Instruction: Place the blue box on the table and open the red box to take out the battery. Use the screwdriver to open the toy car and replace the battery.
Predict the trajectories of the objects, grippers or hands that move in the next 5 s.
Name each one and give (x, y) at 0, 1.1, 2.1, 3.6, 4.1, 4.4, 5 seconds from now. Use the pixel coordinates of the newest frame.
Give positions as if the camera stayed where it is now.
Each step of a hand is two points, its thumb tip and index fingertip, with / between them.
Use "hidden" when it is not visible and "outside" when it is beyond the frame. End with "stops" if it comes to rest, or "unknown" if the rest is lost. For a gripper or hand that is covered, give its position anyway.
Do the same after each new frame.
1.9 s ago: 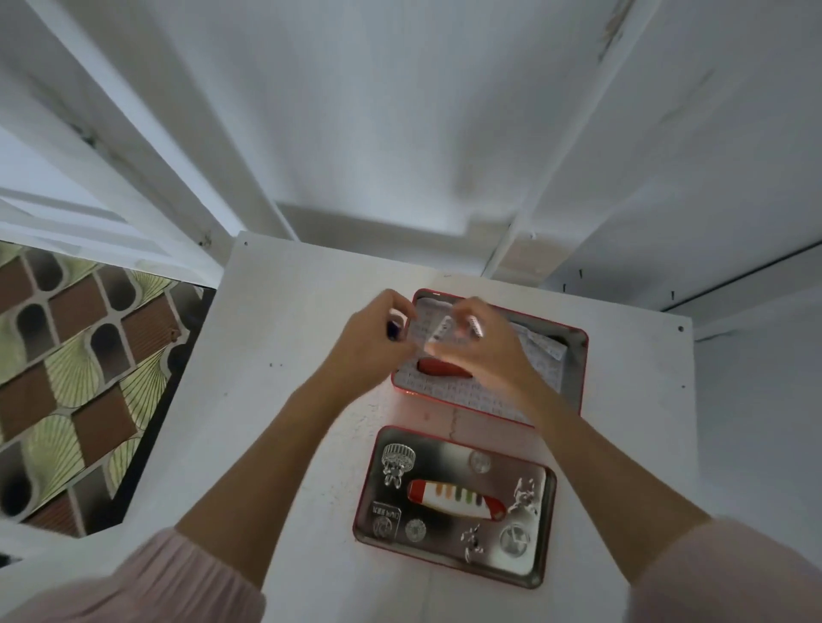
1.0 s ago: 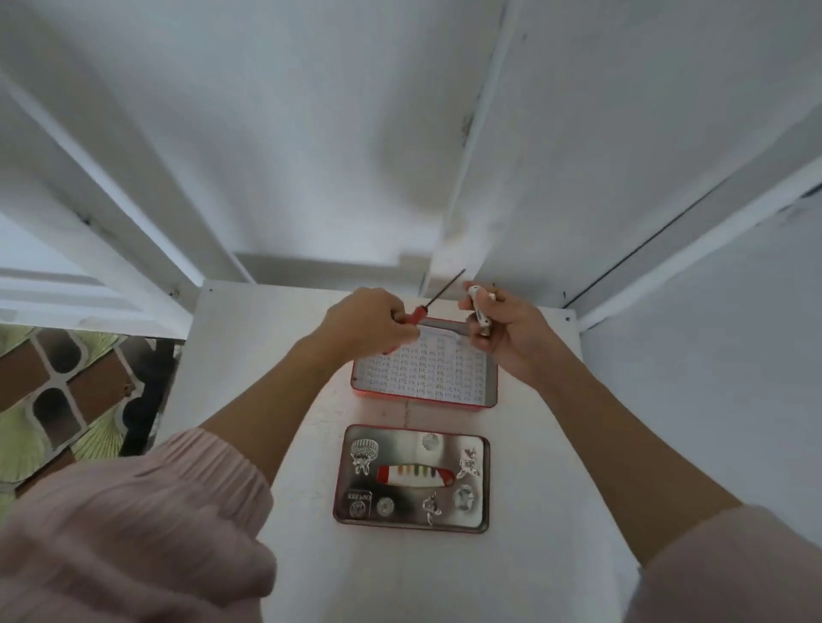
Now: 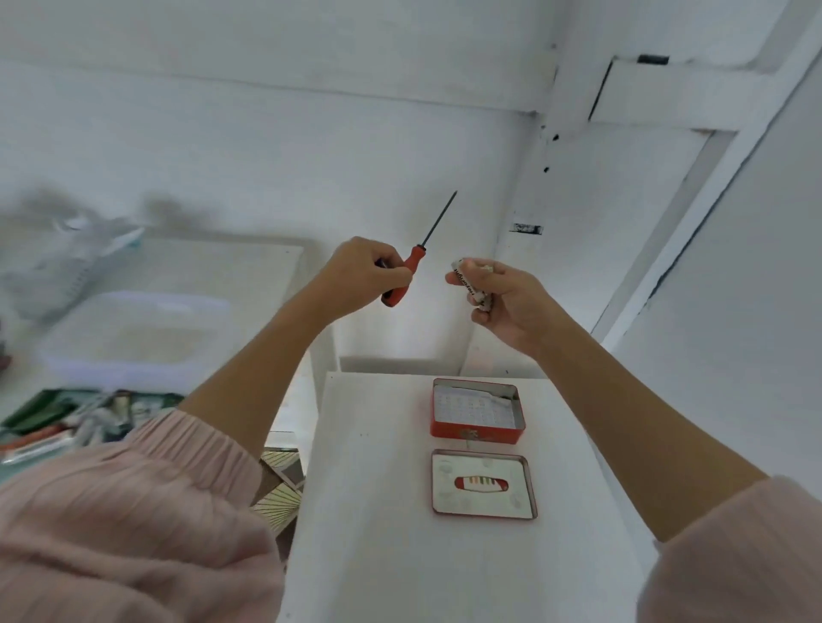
red-handled screwdriver: (417, 254) (43, 315) (32, 336) outside outside outside outside
bunch of white batteries: (473, 288) (86, 402) hidden hidden hidden hidden hidden
blue battery: hidden hidden (24, 339) (40, 474) stops
left hand: (404, 278)/(405, 290) (42, 332)/(45, 339) (51, 355)/(35, 353) outside outside outside outside
right hand: (458, 266)/(453, 267) (67, 412)/(76, 408) (41, 332)/(56, 332) outside outside outside outside

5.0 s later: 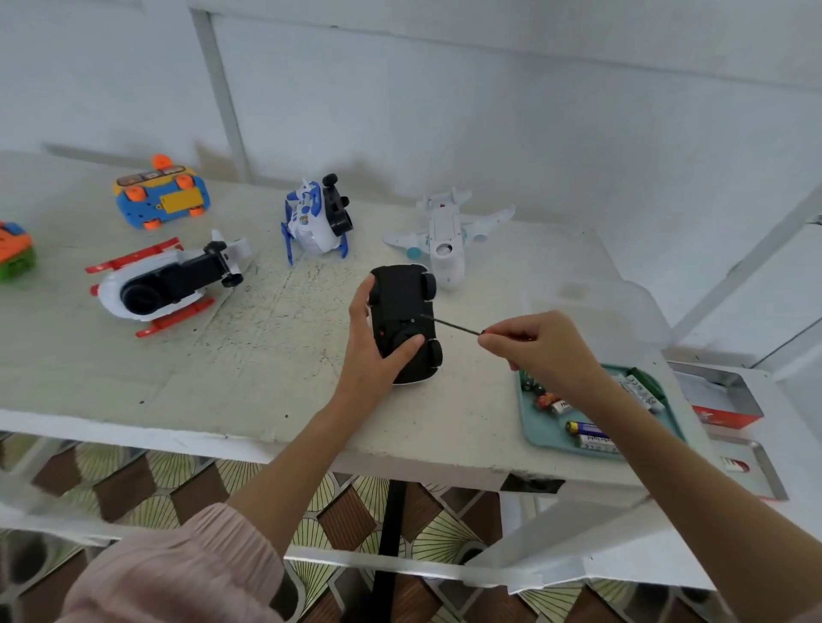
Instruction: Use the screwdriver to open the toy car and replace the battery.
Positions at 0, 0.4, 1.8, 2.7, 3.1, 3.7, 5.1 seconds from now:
red-handled screwdriver: (480, 334) (481, 336) (487, 338) (485, 320) (486, 312) (482, 314) (476, 302)
toy car with black underside: (405, 324) (409, 323) (419, 321) stops
right hand: (480, 333)/(477, 336) (479, 336)/(475, 342) (483, 338)/(479, 336) (488, 285)/(505, 333) (476, 311)/(489, 301) (476, 284)/(501, 321) (454, 301)/(462, 286)

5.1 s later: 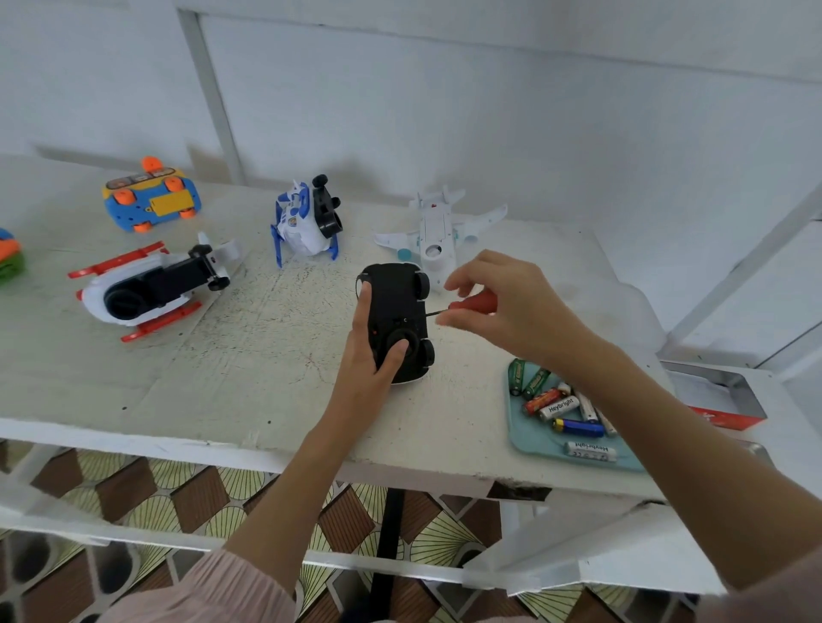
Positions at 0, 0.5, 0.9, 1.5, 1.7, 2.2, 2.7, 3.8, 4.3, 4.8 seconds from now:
red-handled screwdriver: (459, 307) (459, 308) (459, 309) (461, 303) (459, 306) (456, 300) (457, 303) (454, 301) (462, 310) (470, 329)
right hand: (435, 306)/(445, 290) (454, 281)/(465, 281) (451, 274)/(464, 275) (444, 296)/(449, 277) (453, 286)/(459, 283) (455, 300)/(451, 285) (440, 301)/(446, 275) (447, 284)/(454, 280) (459, 306)/(451, 289) (470, 333)/(449, 311)

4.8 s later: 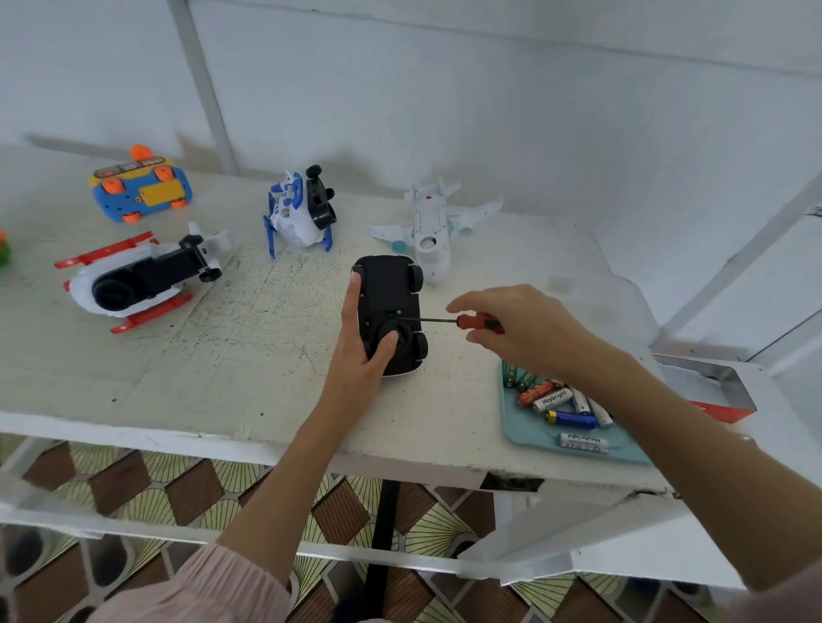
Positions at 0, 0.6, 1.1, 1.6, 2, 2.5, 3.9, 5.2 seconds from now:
red-handled screwdriver: (464, 321) (447, 339) (440, 339) (452, 342) (457, 335) (440, 332) (519, 341) (516, 262)
toy car with black underside: (389, 315) (388, 313) (384, 311) (379, 311) (383, 313) (387, 316) (381, 314) (435, 238)
black battery cover: (388, 285) (385, 285) (380, 283) (375, 281) (381, 283) (386, 286) (450, 309) (424, 348)
white AA battery: hidden hidden hidden hidden hidden hidden (390, 285) (457, 212)
white AA battery: hidden hidden hidden hidden hidden hidden (377, 284) (444, 207)
white AA battery: hidden hidden hidden hidden hidden hidden (365, 285) (431, 202)
left hand: (398, 328)/(362, 267) (399, 326)/(360, 265) (384, 325)/(356, 272) (375, 322)/(346, 269) (382, 325)/(354, 270) (386, 327)/(356, 270) (378, 329)/(346, 271) (431, 259)/(426, 177)
right hand: (464, 325)/(443, 303) (450, 339)/(438, 332) (442, 344)/(432, 332) (450, 345)/(438, 333) (455, 337)/(443, 324) (438, 335)/(408, 288) (507, 338)/(475, 305) (504, 264)/(507, 264)

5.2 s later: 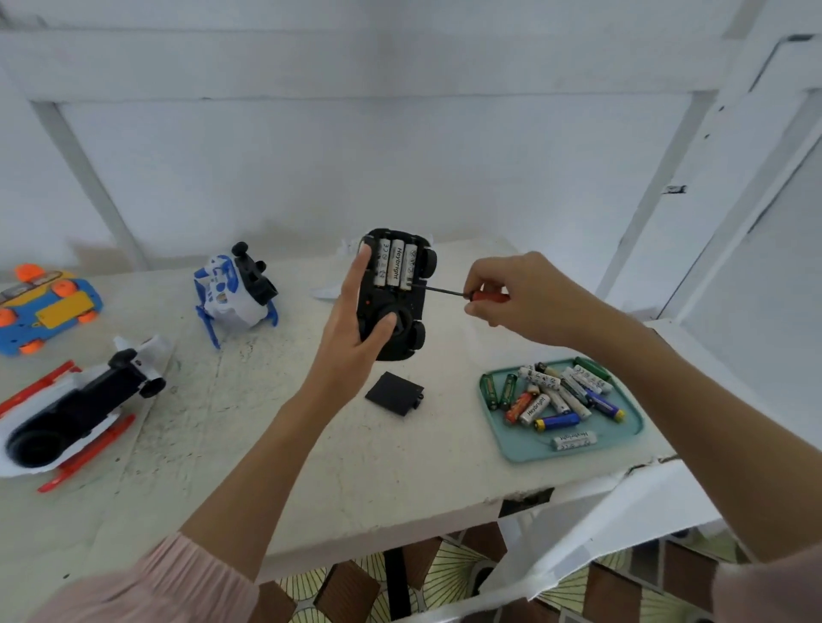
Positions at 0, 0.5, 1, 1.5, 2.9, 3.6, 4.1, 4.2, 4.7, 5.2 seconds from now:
red-handled screwdriver: (473, 297) (549, 273) (580, 266) (587, 248) (599, 254) (590, 257) (590, 267) (592, 260) (595, 251) (603, 270)
toy car with black underside: (394, 294) (476, 263) (517, 252) (511, 244) (514, 261) (525, 266) (521, 265) (519, 264) (534, 261) (516, 261)
white AA battery: (408, 266) (487, 236) (527, 222) (528, 225) (536, 256) (547, 264) (549, 332) hidden hidden hidden
white AA battery: (396, 263) (474, 234) (513, 224) (514, 221) (530, 248) (541, 256) (538, 252) (536, 251) (544, 239) (537, 258)
white AA battery: (383, 262) (462, 233) (501, 225) (505, 217) (523, 242) (534, 251) (530, 249) (528, 247) (535, 235) (523, 240)
left hand: (394, 313)/(373, 241) (470, 283)/(453, 217) (523, 266)/(485, 209) (507, 259)/(500, 197) (504, 269)/(531, 221) (516, 276)/(549, 230) (509, 274)/(542, 228) (509, 271)/(540, 224) (531, 274)/(542, 215) (507, 270)/(532, 220)
right hand: (463, 301)/(465, 300) (541, 274)/(543, 274) (576, 265)/(575, 263) (582, 248)/(580, 242) (597, 251)/(588, 251) (591, 251)/(585, 249) (587, 261)/(580, 260) (590, 255)/(585, 254) (592, 248)/(589, 247) (602, 267)/(599, 265)

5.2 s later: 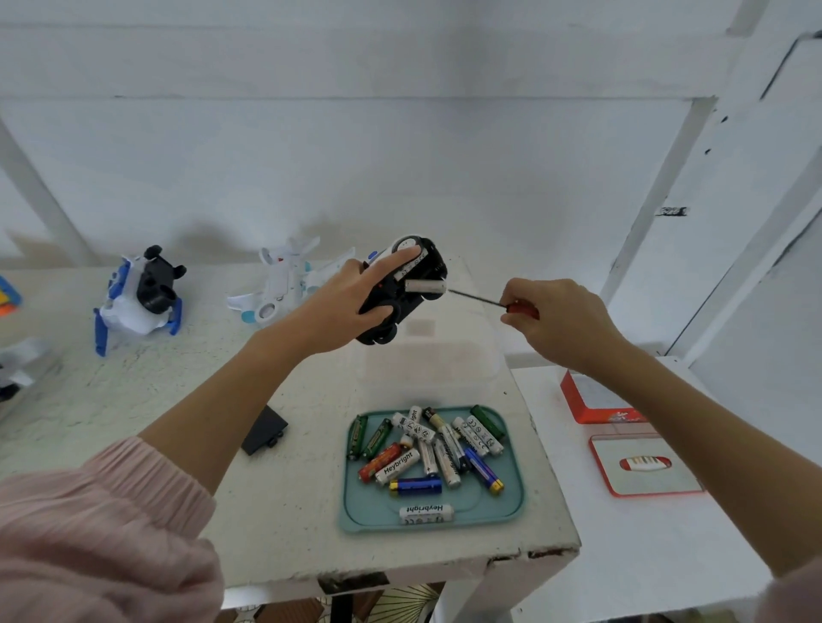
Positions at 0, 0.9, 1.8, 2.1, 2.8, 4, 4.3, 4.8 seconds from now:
red-handled screwdriver: (507, 307) (455, 308) (494, 274) (506, 279) (523, 315) (280, 469) (286, 474) (288, 473)
toy car with black underside: (399, 289) (415, 277) (418, 288) (413, 292) (412, 294) (180, 343) (185, 338) (314, 316)
white AA battery: (410, 265) (408, 244) (425, 260) (426, 273) (432, 331) hidden hidden hidden
left hand: (392, 298)/(415, 243) (413, 292)/(407, 219) (408, 301)/(421, 238) (403, 302)/(429, 251) (406, 303)/(433, 253) (174, 347)/(128, 290) (174, 349)/(127, 293) (308, 330)/(269, 268)
right hand: (503, 304)/(504, 300) (451, 305)/(456, 307) (488, 271)/(490, 274) (498, 278)/(501, 280) (517, 313)/(523, 318) (295, 465)/(279, 464) (304, 463)/(279, 459) (412, 503)/(396, 492)

